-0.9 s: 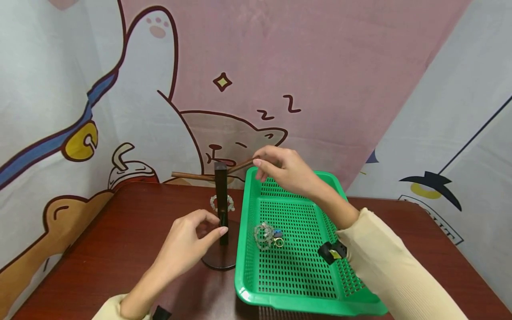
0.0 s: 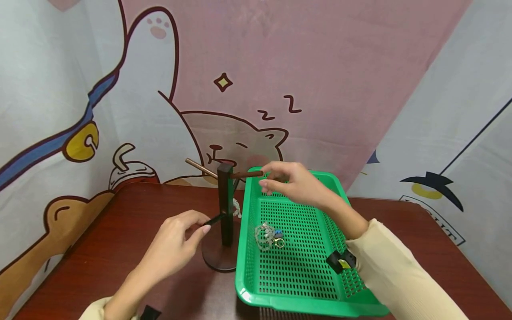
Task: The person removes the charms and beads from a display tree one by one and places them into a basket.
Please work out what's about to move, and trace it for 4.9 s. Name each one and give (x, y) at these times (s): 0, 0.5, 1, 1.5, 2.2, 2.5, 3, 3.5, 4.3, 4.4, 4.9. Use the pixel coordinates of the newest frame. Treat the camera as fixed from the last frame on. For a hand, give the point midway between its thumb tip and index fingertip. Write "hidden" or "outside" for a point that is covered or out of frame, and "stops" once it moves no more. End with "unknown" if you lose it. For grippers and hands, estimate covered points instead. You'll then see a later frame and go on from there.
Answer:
clear bead bracelet with pale charm: (235, 208) (235, 208) (235, 208) (235, 208) (236, 211) (236, 210) (237, 209) (240, 205) (248, 198) (249, 196) (254, 190)
left hand: (214, 227) (206, 220) (202, 216) stops
right hand: (266, 182) (267, 199) (261, 211) (250, 216) (241, 217) (240, 217) (243, 215) (249, 211) (256, 203) (258, 202) (268, 196)

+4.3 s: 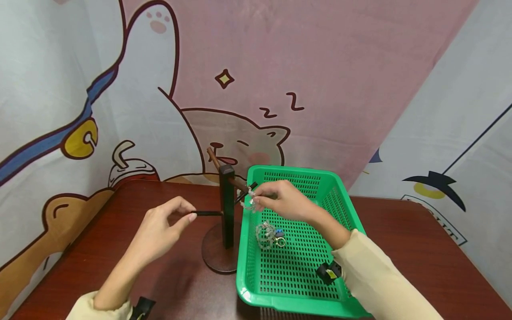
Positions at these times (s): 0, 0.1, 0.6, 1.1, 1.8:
clear bead bracelet with pale charm: (251, 199) (253, 197) (259, 191) (269, 189) (272, 210)
right hand: (258, 202) (260, 202) (270, 195) (279, 194) (283, 213)

